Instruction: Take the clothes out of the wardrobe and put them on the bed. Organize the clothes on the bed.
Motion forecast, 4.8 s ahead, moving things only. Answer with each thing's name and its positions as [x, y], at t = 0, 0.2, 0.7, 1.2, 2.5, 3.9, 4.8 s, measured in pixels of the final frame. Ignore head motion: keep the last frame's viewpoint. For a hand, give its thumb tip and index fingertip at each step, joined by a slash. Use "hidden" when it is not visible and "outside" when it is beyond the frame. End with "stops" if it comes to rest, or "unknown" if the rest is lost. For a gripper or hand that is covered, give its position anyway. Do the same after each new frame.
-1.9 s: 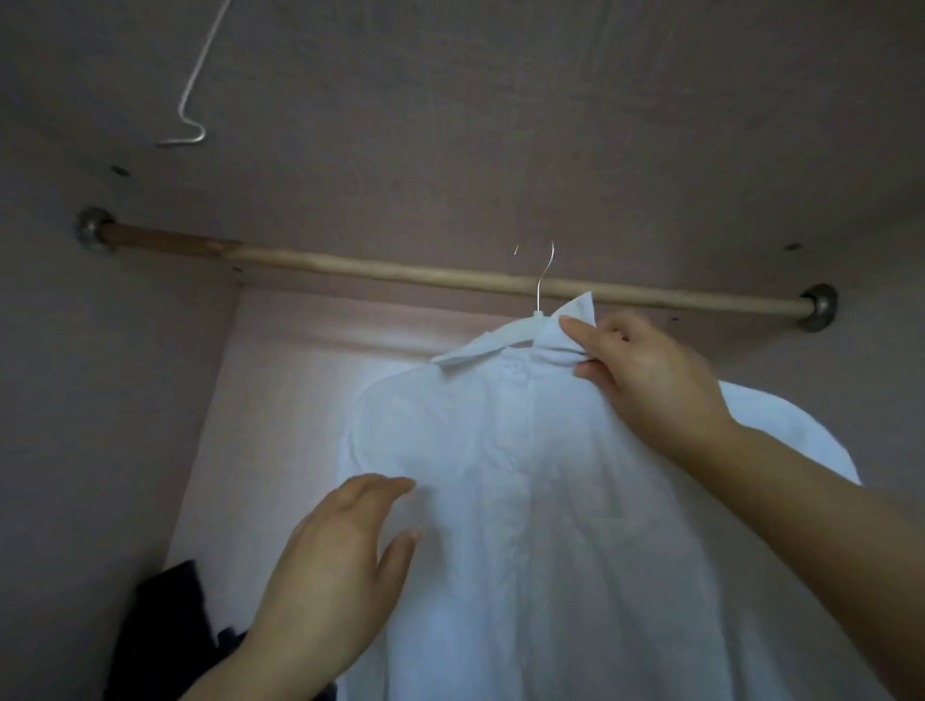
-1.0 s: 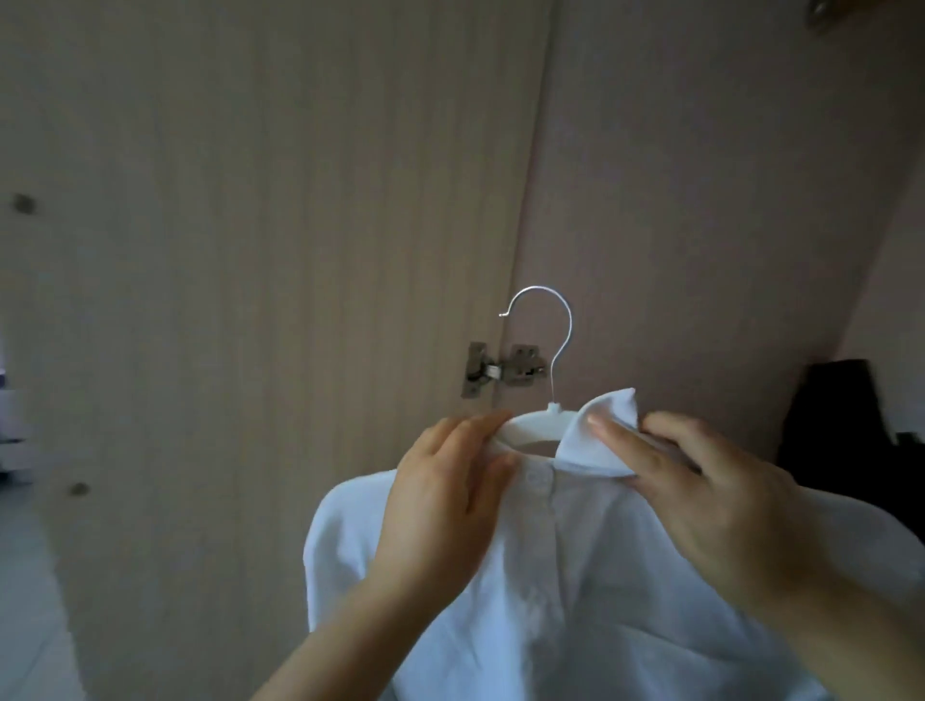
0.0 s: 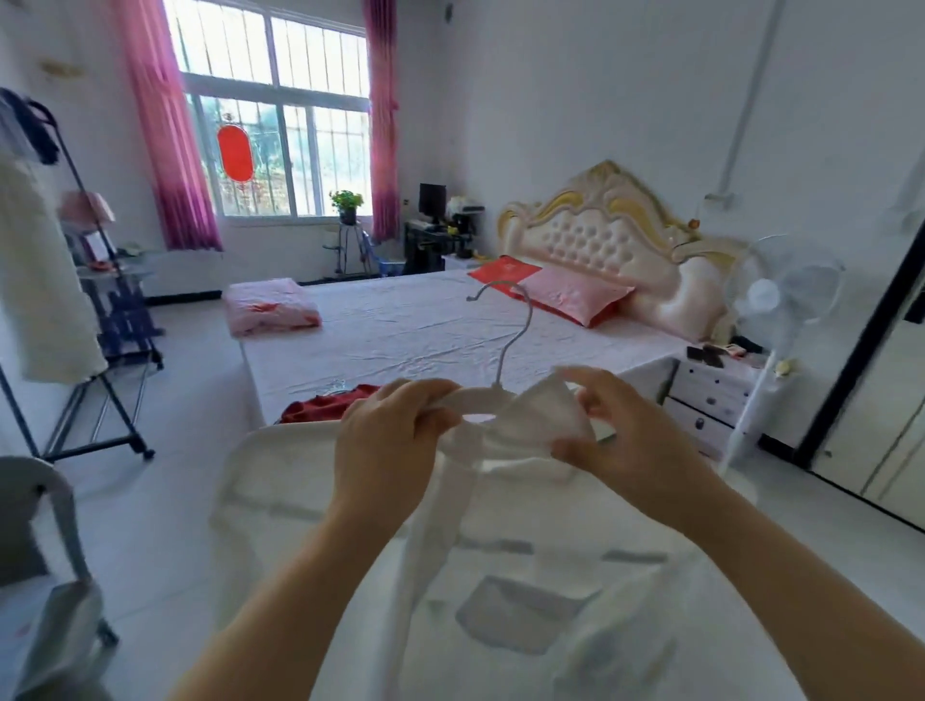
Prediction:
white shirt on a hanger: [484, 607] [445, 495] [433, 370] [397, 341] [428, 363] [454, 386] [454, 386]
left hand: [448, 407]/[455, 389] [408, 345]/[418, 336] [394, 273]/[397, 264] [374, 277]/[379, 271] [418, 308]/[414, 315] [426, 339]/[416, 339] [423, 343]/[414, 344]
right hand: [539, 451]/[546, 386] [501, 361]/[506, 353] [470, 310]/[453, 301] [406, 288]/[409, 266] [442, 312]/[439, 296] [453, 341]/[450, 331] [448, 342]/[441, 340]

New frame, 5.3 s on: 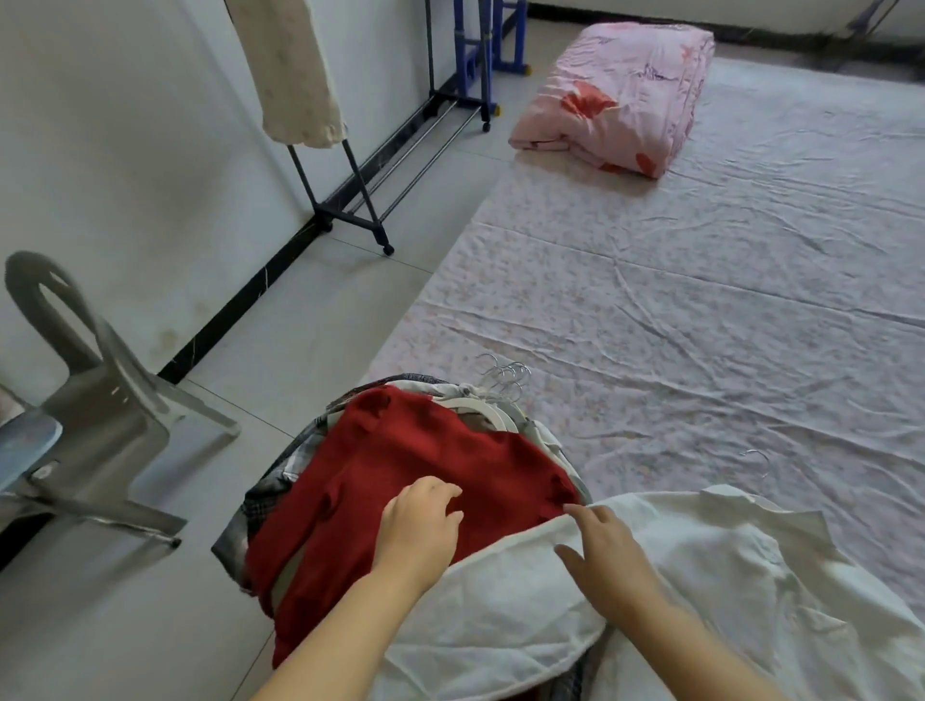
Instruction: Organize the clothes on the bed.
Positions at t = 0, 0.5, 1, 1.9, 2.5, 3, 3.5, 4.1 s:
dark red sweater on a hanger: [383, 499] [383, 499] [427, 505] [258, 491] hidden hidden hidden hidden
left hand: [460, 500]/[462, 474] [406, 442]/[413, 427] [408, 446]/[417, 430] [138, 355]/[167, 316] unknown
right hand: [552, 535]/[561, 492] [481, 422]/[492, 413] [494, 425]/[498, 415] [240, 353]/[243, 342] unknown

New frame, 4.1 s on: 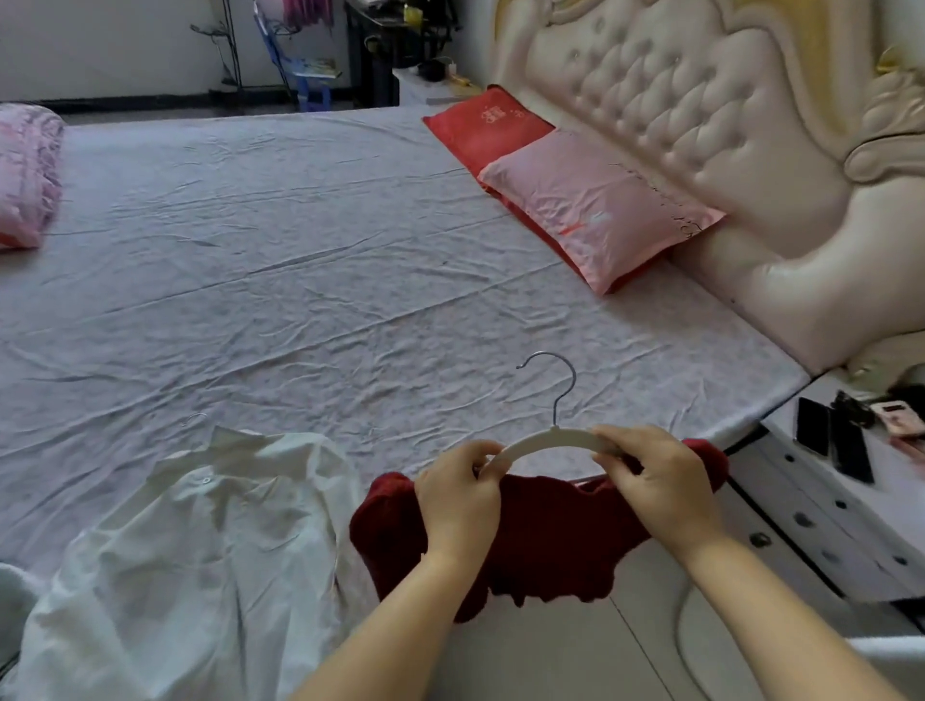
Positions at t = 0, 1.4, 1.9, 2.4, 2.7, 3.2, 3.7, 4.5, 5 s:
dark red sweater on a hanger: [542, 535] [461, 473] stops
olive buttoned shirt on a hanger: [12, 607] [12, 607] [12, 607] [12, 607] [12, 607] [12, 607] outside outside outside
left hand: [507, 450]/[515, 451] [383, 376]/[376, 372] [180, 548]/[170, 535] outside outside outside outside outside outside
right hand: [598, 463]/[592, 431] [451, 383]/[442, 366] [300, 488]/[282, 459] outside outside outside outside outside outside

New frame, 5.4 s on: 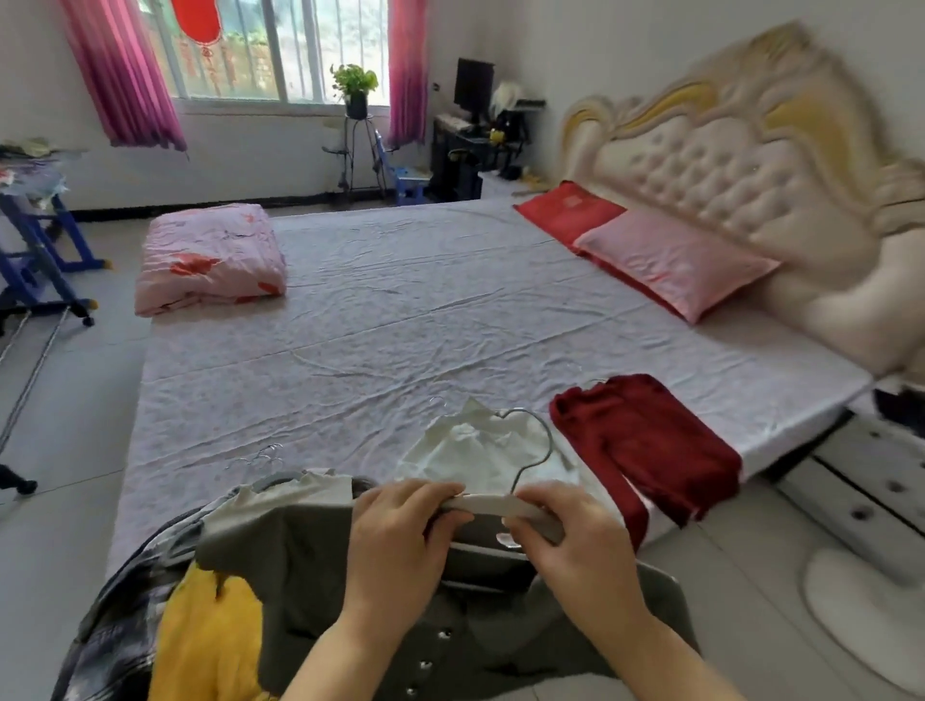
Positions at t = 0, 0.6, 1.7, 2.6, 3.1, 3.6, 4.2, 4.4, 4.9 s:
olive buttoned shirt on a hanger: [455, 629] outside [913, 461] [815, 380] [770, 374] [738, 389] stops
left hand: [461, 506]/[461, 489] outside outside [825, 319]/[814, 313] [743, 305]/[728, 302] [726, 323]/[710, 320] [731, 332]/[711, 329] [738, 361]/[716, 358] [768, 515]/[735, 516]
right hand: [503, 528]/[512, 496] outside outside [836, 327]/[835, 317] [749, 308]/[743, 305] [747, 334]/[735, 332] [734, 329]/[716, 327] [737, 351]/[717, 348] [739, 467]/[712, 465]

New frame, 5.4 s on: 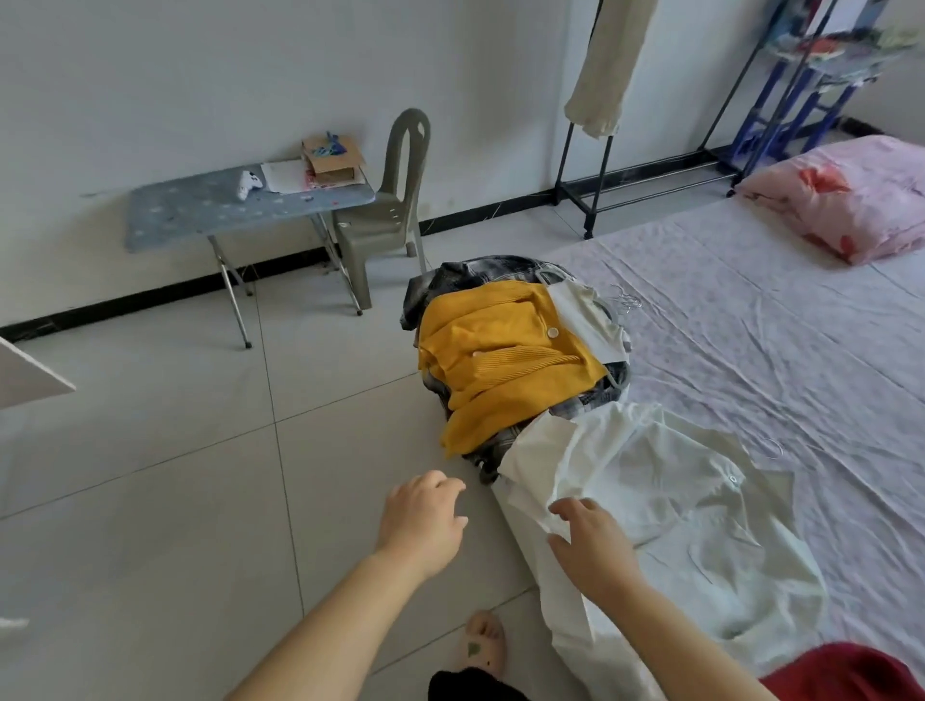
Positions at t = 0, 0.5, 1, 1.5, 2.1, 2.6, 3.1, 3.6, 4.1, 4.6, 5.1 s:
yellow and white knit top on a hanger: [506, 354] [506, 354] [506, 354] [506, 354] [517, 381] [518, 333] [476, 297] [438, 397] [390, 647] outside outside
left hand: [468, 500]/[466, 466] [455, 325]/[461, 310] [478, 249]/[489, 242] [541, 244]/[549, 242] [558, 267]/[565, 269] [569, 223]/[584, 218] [512, 182]/[530, 180] [456, 264]/[467, 271] [436, 561]/[449, 590] outside outside
right hand: [551, 526]/[547, 498] [513, 364]/[518, 353] [523, 302]/[536, 299] [583, 295]/[592, 297] [610, 307]/[616, 311] [585, 264]/[589, 261] [518, 197]/[530, 184] [449, 305]/[457, 297] [386, 682]/outside outside outside

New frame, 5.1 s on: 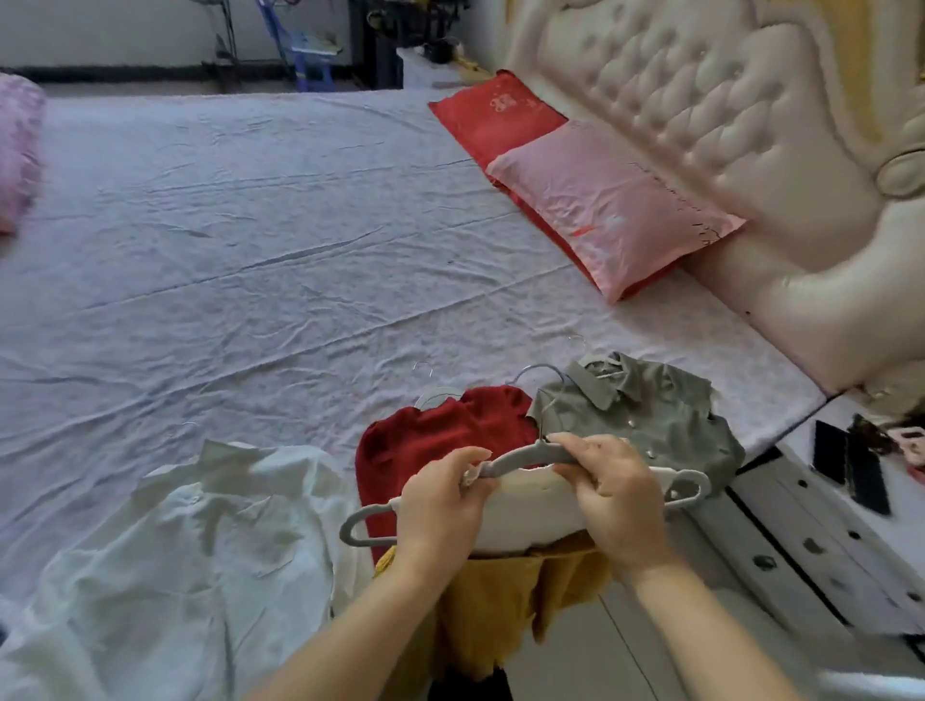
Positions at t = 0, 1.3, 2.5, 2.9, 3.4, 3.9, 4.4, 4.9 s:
yellow and white knit top on a hanger: [513, 578] [471, 512] stops
left hand: [493, 471]/[493, 448] [310, 469]/[285, 450] outside outside outside outside outside outside
right hand: [566, 464]/[553, 436] [380, 447]/[370, 422] outside outside outside outside outside unknown

